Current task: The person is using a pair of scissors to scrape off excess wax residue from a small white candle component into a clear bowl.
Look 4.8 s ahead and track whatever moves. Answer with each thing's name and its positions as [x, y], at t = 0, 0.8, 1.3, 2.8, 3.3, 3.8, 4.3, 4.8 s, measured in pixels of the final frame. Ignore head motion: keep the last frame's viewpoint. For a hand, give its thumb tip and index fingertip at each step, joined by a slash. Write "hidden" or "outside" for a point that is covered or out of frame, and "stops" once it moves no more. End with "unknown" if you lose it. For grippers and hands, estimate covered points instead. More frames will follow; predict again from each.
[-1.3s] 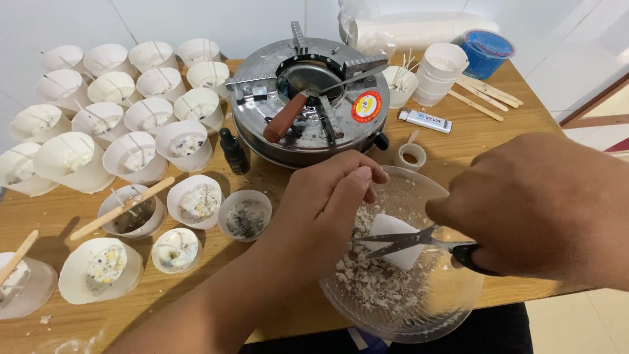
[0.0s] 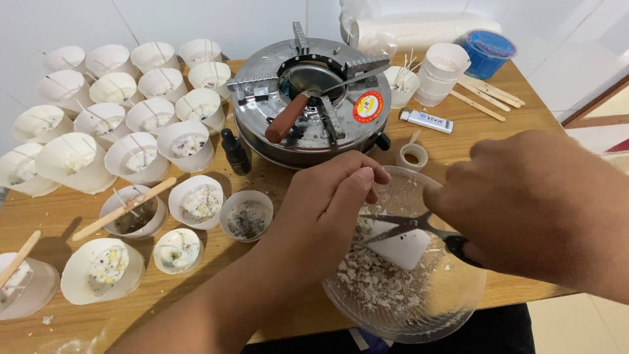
black-handled scissors: [419, 223] [412, 222] [405, 235] [415, 249] [435, 255] [455, 263] [453, 257] [442, 258]
left hand: [363, 171]/[386, 188] [361, 168]/[385, 186] [360, 169]/[385, 185] [392, 203]/[384, 205] [384, 187]/[382, 205] [385, 186]/[383, 207] [385, 181]/[379, 210] [385, 181]/[373, 211]
right hand: [471, 222]/[474, 211] [519, 195]/[481, 224] [453, 208]/[447, 228] [472, 268]/[440, 226] [490, 283]/[478, 237] [504, 311]/[515, 245] [517, 310]/[521, 253] [495, 312]/[509, 241]

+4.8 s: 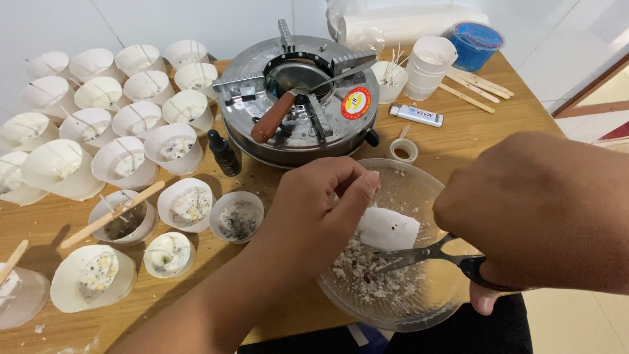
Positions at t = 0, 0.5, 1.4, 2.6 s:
black-handled scissors: [432, 252] [425, 251] [450, 252] [454, 255]
right hand: [485, 304]/[498, 232] [470, 289]/[472, 242] [501, 302]/[519, 238] [508, 297]/[516, 240]

